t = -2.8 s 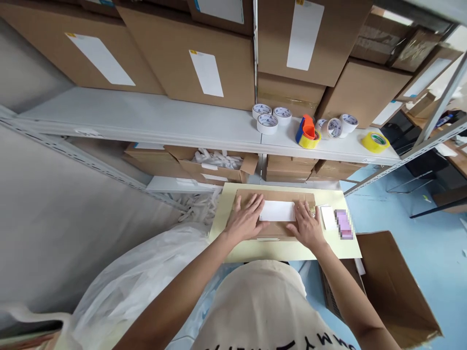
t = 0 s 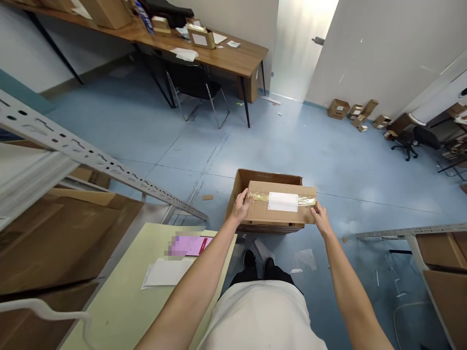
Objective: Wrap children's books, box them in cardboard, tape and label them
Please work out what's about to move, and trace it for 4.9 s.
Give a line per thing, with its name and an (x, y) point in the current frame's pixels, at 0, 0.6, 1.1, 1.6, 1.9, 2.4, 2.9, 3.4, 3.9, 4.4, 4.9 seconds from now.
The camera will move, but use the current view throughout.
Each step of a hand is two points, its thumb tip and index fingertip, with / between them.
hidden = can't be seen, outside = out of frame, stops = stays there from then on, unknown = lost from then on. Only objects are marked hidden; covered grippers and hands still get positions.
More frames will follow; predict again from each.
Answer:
taped cardboard parcel with white label: (282, 202) (262, 213) stops
left hand: (252, 194)/(249, 189) (243, 232)/(239, 221) outside outside unknown
right hand: (311, 207)/(314, 200) (289, 224)/(289, 213) (227, 286)/(223, 280) outside outside unknown

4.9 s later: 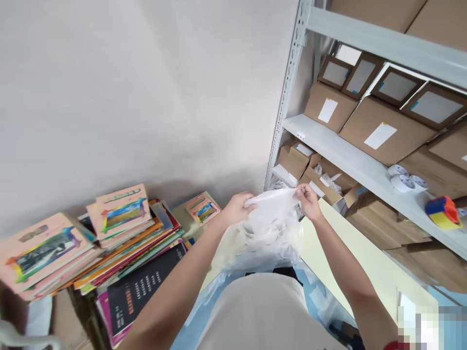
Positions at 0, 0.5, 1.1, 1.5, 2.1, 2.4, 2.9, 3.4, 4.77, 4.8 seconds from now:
white foam wrapping sheet: (273, 205) (288, 193) (362, 217) (375, 229) (354, 235) (342, 244) (329, 255) (328, 254) (330, 240) (326, 238)
left hand: (258, 205)/(257, 206) (288, 197)/(285, 172) (312, 216)/(307, 211) (338, 207)/(325, 200) (319, 207)/(313, 197) (312, 213)/(309, 205) (303, 233)/(304, 225) (318, 250)/(321, 242) (326, 262)/(324, 235) (322, 261)/(319, 231)
right hand: (296, 189)/(293, 190) (297, 194)/(295, 192) (423, 221)/(411, 224) (437, 247)/(424, 250) (415, 281)/(420, 287) (397, 292)/(391, 292) (360, 295)/(368, 291) (355, 297)/(364, 292) (333, 239)/(324, 239) (329, 235)/(320, 236)

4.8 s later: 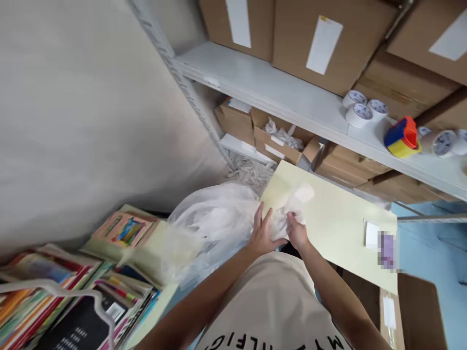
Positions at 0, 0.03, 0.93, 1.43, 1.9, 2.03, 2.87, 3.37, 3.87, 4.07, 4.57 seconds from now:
white foam wrapping sheet: (285, 214) (280, 214) (230, 223) hidden hidden hidden hidden hidden hidden hidden hidden
left hand: (284, 237)/(278, 211) (279, 238)/(271, 210) (236, 229)/(237, 222) (228, 243)/(228, 235) (269, 269)/(266, 255) (267, 277)/(264, 262) outside outside unknown
right hand: (285, 214)/(281, 214) (279, 213)/(275, 213) (274, 228)/(277, 223) (285, 230)/(286, 227) (300, 245)/(299, 244) (297, 252)/(297, 250) (101, 325)/(110, 308) outside/(2, 285) outside outside (22, 332)/(45, 295)

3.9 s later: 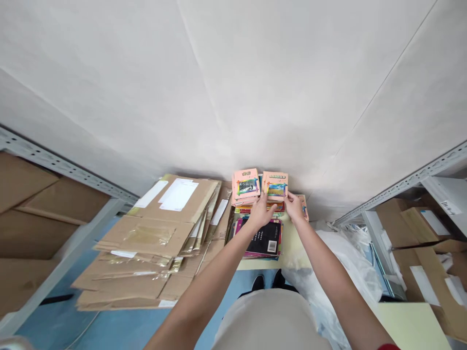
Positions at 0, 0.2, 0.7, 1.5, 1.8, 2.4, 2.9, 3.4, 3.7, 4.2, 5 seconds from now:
small pink children's book with landscape picture: (276, 186) (276, 190) (291, 216) outside outside outside outside outside outside outside outside
right hand: (282, 195)/(280, 191) (283, 198)/(283, 193) (299, 230)/(304, 221) outside outside outside outside outside outside outside outside

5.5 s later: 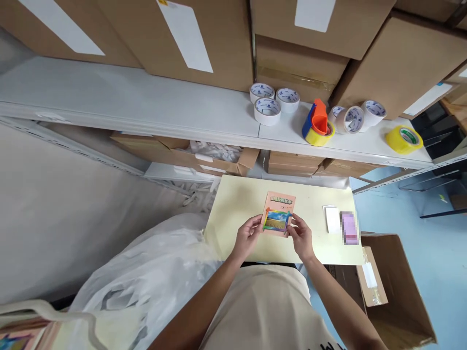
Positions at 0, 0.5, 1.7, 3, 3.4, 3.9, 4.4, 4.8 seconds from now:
small pink children's book with landscape picture: (277, 215) (246, 206) (236, 199) stops
orange and blue tape dispenser with yellow tape: (318, 123) (318, 123) (318, 123) (321, 126) (316, 188) (304, 215) (308, 214) (310, 209)
left hand: (264, 224)/(263, 217) (231, 221)/(234, 209) (225, 214)/(227, 205) (317, 142)/(308, 127) (315, 206)/(303, 191) (301, 231)/(297, 218) (305, 231)/(301, 217) (308, 229)/(306, 214)
right hand: (288, 225)/(289, 214) (255, 216)/(257, 206) (241, 215)/(240, 207) (324, 143)/(329, 134) (321, 205)/(328, 191) (308, 227)/(312, 220) (310, 225)/(315, 217) (312, 225)/(316, 215)

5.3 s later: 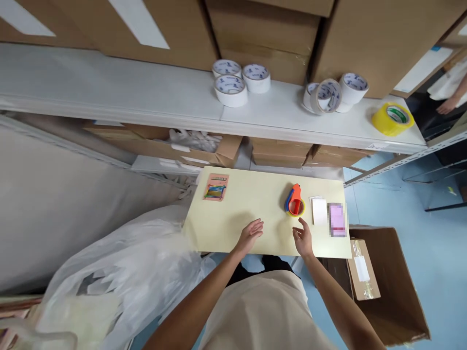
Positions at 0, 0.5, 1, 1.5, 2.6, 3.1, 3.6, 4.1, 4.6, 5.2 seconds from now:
white foam wrapping sheet: hidden hidden hidden (98, 311) outside (110, 310) (188, 279) (229, 238) (239, 230) (238, 229)
left hand: (264, 231)/(263, 221) (185, 285)/(182, 275) (103, 326)/(111, 315) (87, 330)/(82, 317) outside (97, 317)/(1, 317) (114, 258)/(129, 252) (189, 224)/(190, 205) (226, 235)/(223, 217) unknown
right hand: (294, 229)/(298, 219) (228, 256)/(230, 244) (148, 305)/(136, 298) (118, 298)/(116, 293) (113, 335)/(136, 293) (175, 313)/(188, 291) (259, 249)/(261, 251) (282, 233)/(284, 234) (271, 237)/(279, 225) (264, 239)/(274, 222)

